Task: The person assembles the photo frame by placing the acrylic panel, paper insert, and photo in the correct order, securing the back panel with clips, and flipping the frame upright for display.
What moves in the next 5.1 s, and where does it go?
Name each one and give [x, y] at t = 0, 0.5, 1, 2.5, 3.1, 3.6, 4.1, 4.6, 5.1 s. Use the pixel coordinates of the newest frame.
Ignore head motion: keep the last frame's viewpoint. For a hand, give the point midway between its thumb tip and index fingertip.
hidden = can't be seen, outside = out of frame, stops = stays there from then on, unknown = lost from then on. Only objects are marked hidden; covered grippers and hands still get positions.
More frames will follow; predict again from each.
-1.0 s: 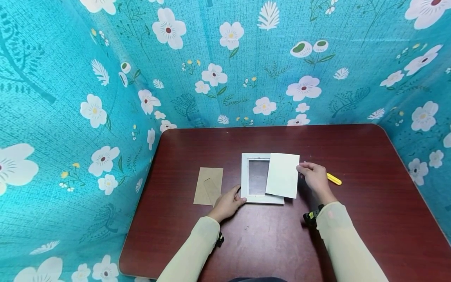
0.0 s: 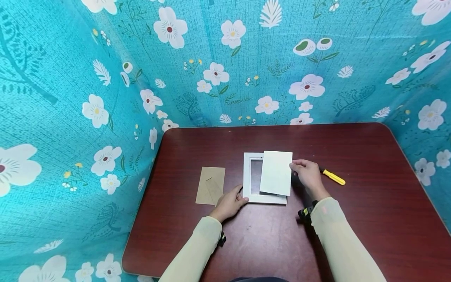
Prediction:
white paper sheet: [276, 173] [273, 173] [272, 173] [264, 176] stops
right hand: [295, 163] [291, 163] [289, 164] [280, 166] [279, 167] stops

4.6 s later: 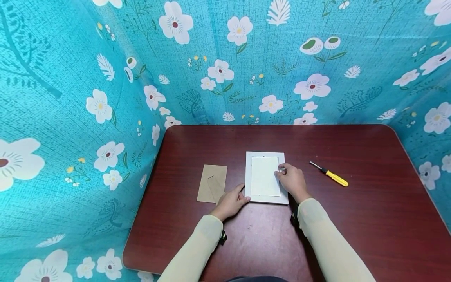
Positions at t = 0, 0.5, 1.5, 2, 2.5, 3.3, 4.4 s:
right hand: [281, 169] [283, 170] [283, 171] [288, 167] [290, 165] [288, 161] [288, 162]

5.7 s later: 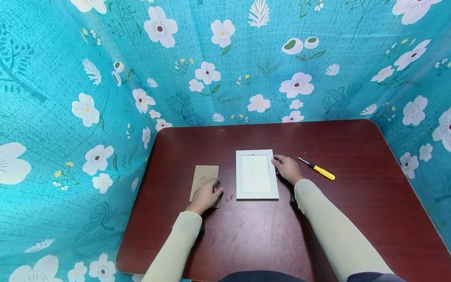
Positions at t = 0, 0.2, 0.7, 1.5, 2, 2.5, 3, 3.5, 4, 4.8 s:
left hand: [225, 184] [221, 183] [215, 178] [213, 181] [213, 182] [211, 181] [211, 181] [208, 181] [206, 179] [192, 172]

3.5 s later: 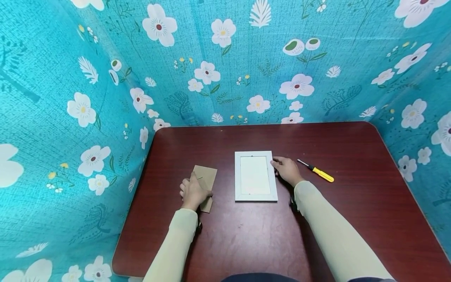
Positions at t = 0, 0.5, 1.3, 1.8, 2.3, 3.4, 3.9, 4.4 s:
brown cardboard back panel with stand: [202, 186] [200, 186] [200, 185] [203, 186] [205, 186] [207, 178] [214, 178] [218, 177]
left hand: [206, 182] [204, 180] [190, 174] [193, 180] [199, 184] [201, 177] [207, 178] [211, 177]

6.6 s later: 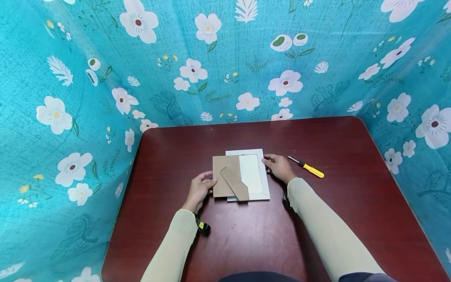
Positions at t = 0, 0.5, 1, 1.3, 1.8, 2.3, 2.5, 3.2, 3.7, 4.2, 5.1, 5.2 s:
brown cardboard back panel with stand: [227, 176] [231, 175] [234, 174] [237, 173] [240, 172] [243, 172] [244, 172] stops
left hand: [219, 176] [224, 175] [228, 174] [230, 173] [234, 172] [236, 171] stops

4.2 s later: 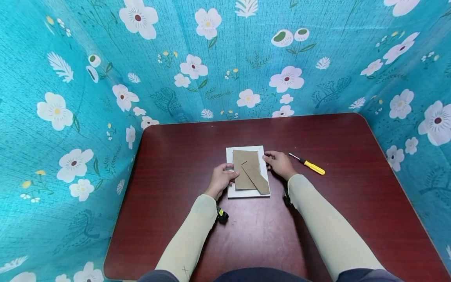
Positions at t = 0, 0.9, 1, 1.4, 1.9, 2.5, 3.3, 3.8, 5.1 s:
left hand: [242, 170] [240, 170] [240, 170] [240, 170] [240, 171] [240, 171] [241, 172] [235, 166] [235, 162]

